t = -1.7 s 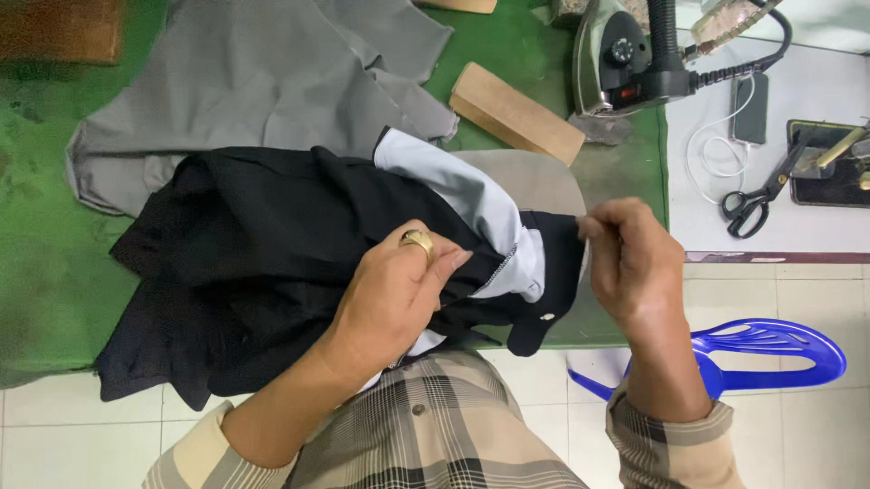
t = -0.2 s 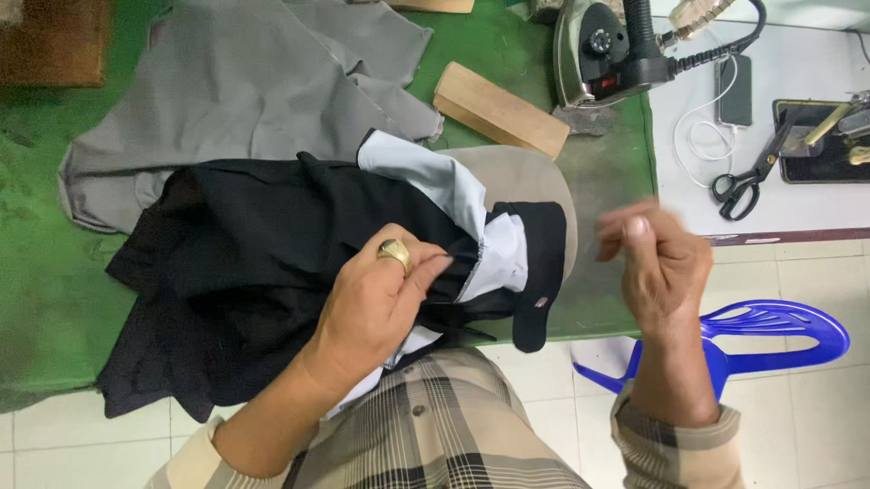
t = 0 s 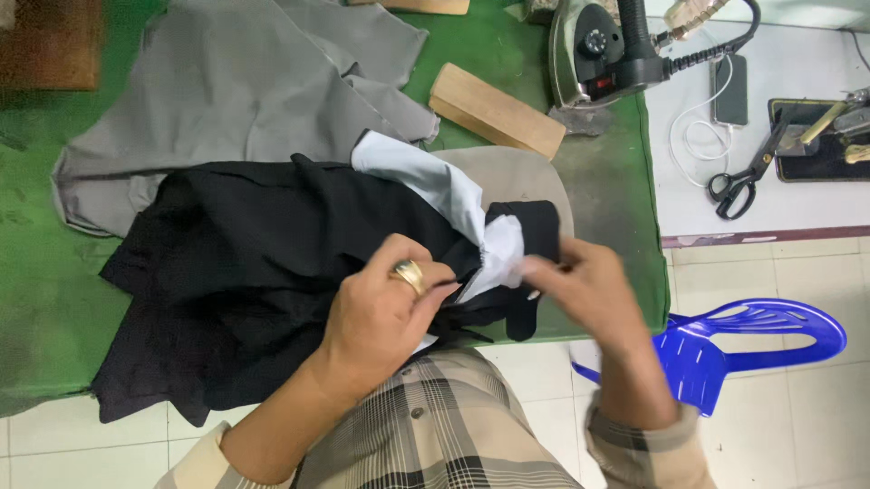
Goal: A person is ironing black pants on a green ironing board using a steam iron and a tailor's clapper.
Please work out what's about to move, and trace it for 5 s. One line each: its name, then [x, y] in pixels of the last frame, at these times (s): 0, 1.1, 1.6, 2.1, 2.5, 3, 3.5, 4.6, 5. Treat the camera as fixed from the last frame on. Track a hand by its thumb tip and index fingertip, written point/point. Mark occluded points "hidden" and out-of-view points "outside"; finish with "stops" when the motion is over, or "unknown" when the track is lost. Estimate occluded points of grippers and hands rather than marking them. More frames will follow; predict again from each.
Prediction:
black pants with white pocket lining: [315, 265] [361, 254] [355, 259] [341, 252] [327, 244] [301, 232] [272, 236] [293, 244] [290, 243]
left hand: [452, 290]/[452, 283] [234, 348]/[222, 345] [189, 288]/[173, 274] unknown
right hand: [520, 269]/[531, 262] [628, 222]/[600, 250] [527, 333]/[523, 319] unknown

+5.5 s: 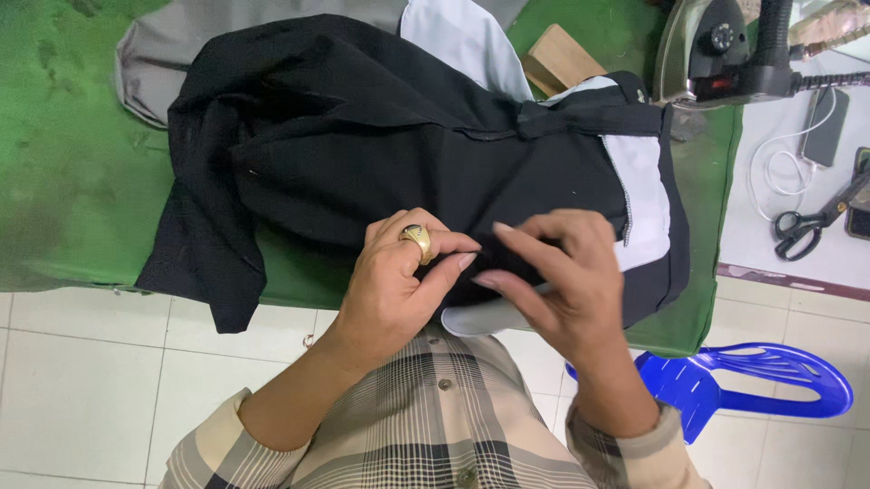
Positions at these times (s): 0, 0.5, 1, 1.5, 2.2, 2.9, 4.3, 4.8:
left hand: [470, 262]/[477, 252] [473, 262]/[477, 255] [470, 259]/[477, 251] [481, 245]/[486, 255] [477, 239]/[478, 246] [473, 239]/[475, 245] stops
right hand: [493, 272]/[503, 243] [520, 224]/[527, 237] [518, 250]/[515, 244] [519, 254]/[514, 256] [495, 239]/[493, 266] [486, 243]/[493, 268] [535, 249]/[563, 222] [513, 238]/[509, 251]

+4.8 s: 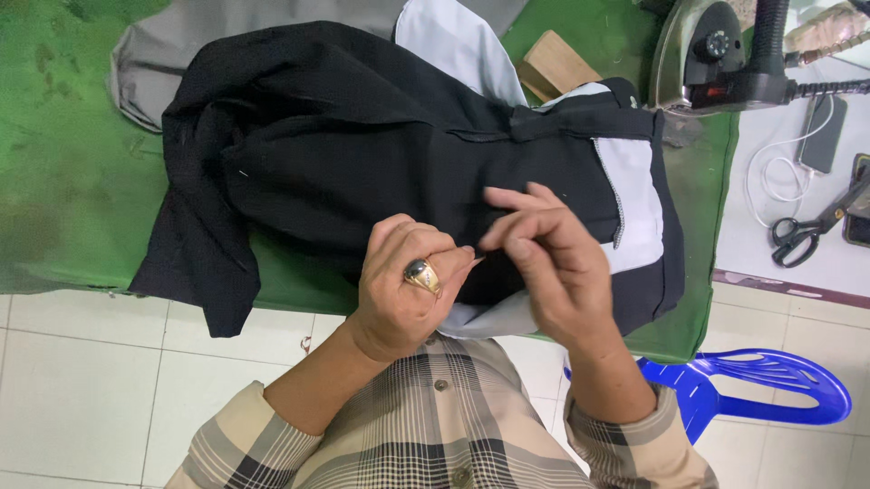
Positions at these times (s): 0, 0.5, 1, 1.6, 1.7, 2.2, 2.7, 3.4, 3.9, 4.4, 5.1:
black pants with white pocket lining: [404, 174] [414, 174] [415, 173] [415, 175] [415, 175] [414, 175] [417, 178] [440, 178] [431, 180] stops
left hand: [471, 250]/[469, 262] [480, 246]/[489, 229] [484, 242]/[499, 250] [485, 242]/[499, 248] [485, 241]/[498, 247] [479, 250]/[484, 254] [515, 266]/[514, 248] [519, 272]/[517, 276] [511, 264]/[507, 276] [514, 267]/[507, 275] [514, 269]/[507, 283]
right hand: [513, 244]/[509, 257] [527, 257]/[529, 231] [514, 250]/[527, 252] [542, 245]/[556, 255] [537, 247]/[548, 263] [666, 214]/[685, 201] [552, 249]/[550, 247] [540, 268]/[557, 264] [580, 250]/[592, 267] [519, 250]/[511, 270] [569, 247]/[561, 269]

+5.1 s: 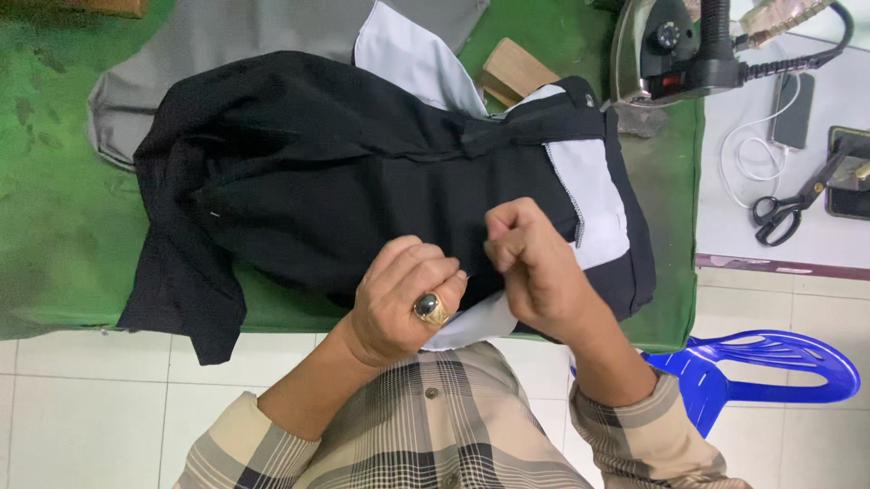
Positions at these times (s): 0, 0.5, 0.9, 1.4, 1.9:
left hand: [465, 274]/[461, 287] [472, 249]/[463, 255] [471, 248]/[489, 245] [478, 248]/[492, 250] [471, 243]/[486, 242]
right hand: [524, 247]/[516, 270] [523, 242]/[522, 246] [523, 230]/[517, 229] [497, 240]/[490, 241] [515, 241]/[519, 257]

